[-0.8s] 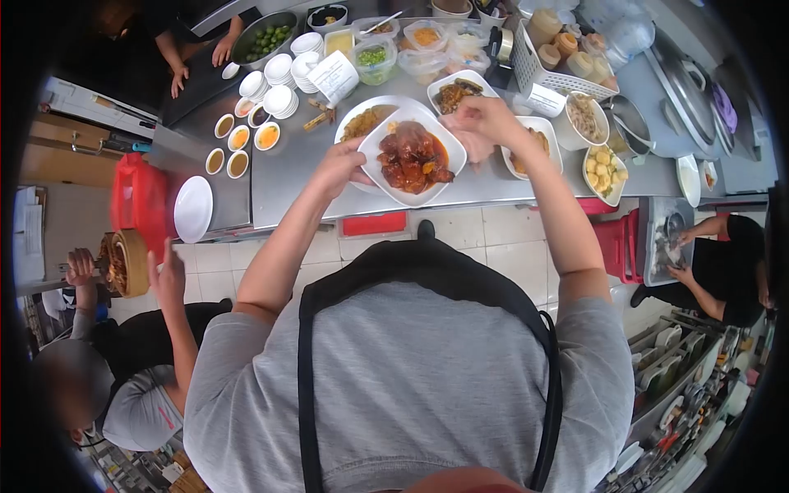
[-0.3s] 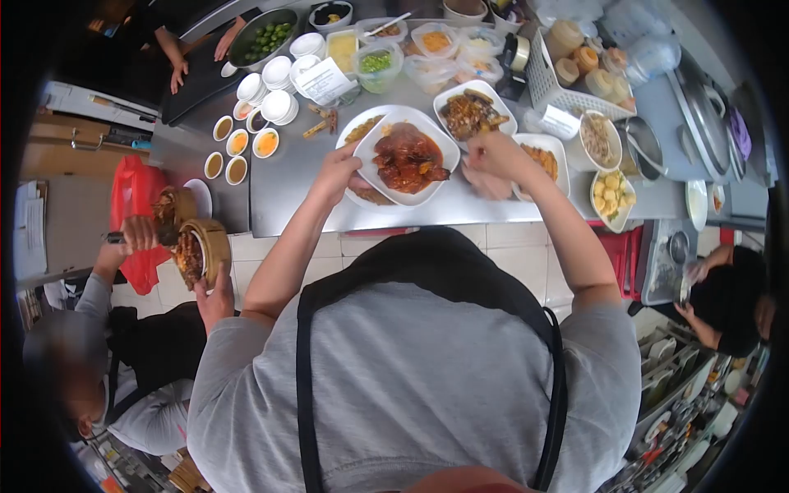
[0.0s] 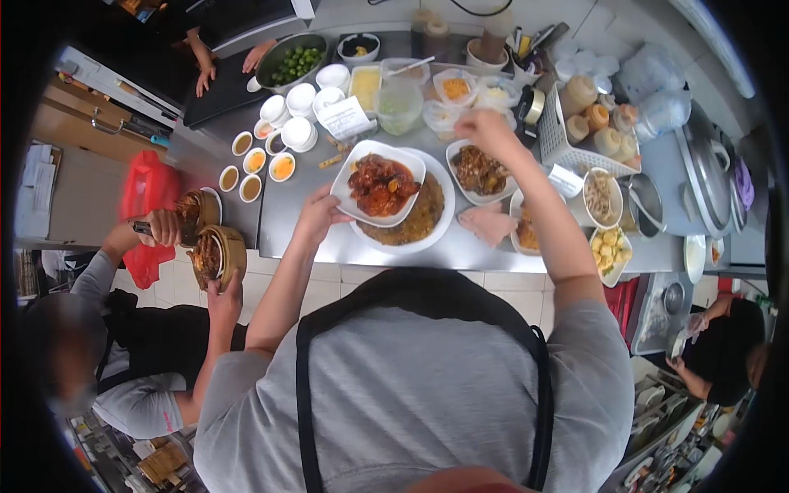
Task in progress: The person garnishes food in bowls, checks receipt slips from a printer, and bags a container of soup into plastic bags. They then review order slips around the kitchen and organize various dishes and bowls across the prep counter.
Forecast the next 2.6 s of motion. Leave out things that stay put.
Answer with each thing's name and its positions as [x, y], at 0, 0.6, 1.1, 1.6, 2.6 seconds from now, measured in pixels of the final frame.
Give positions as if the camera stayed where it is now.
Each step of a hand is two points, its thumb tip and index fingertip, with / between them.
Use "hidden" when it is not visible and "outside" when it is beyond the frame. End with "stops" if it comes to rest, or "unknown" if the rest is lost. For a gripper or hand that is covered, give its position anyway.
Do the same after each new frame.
white square bowl of meat in red sauce: [378, 184] [376, 184] [397, 157] [414, 154] [299, 228]
left hand: [338, 197]/[348, 183] [335, 203]/[341, 185] [355, 171]/[364, 155] [372, 165]/[381, 148] [268, 248]/[274, 229]
right hand: [463, 131]/[460, 130] [446, 84]/[449, 84] [442, 79]/[442, 75] [427, 107]/[424, 103] [475, 222]/[474, 220]

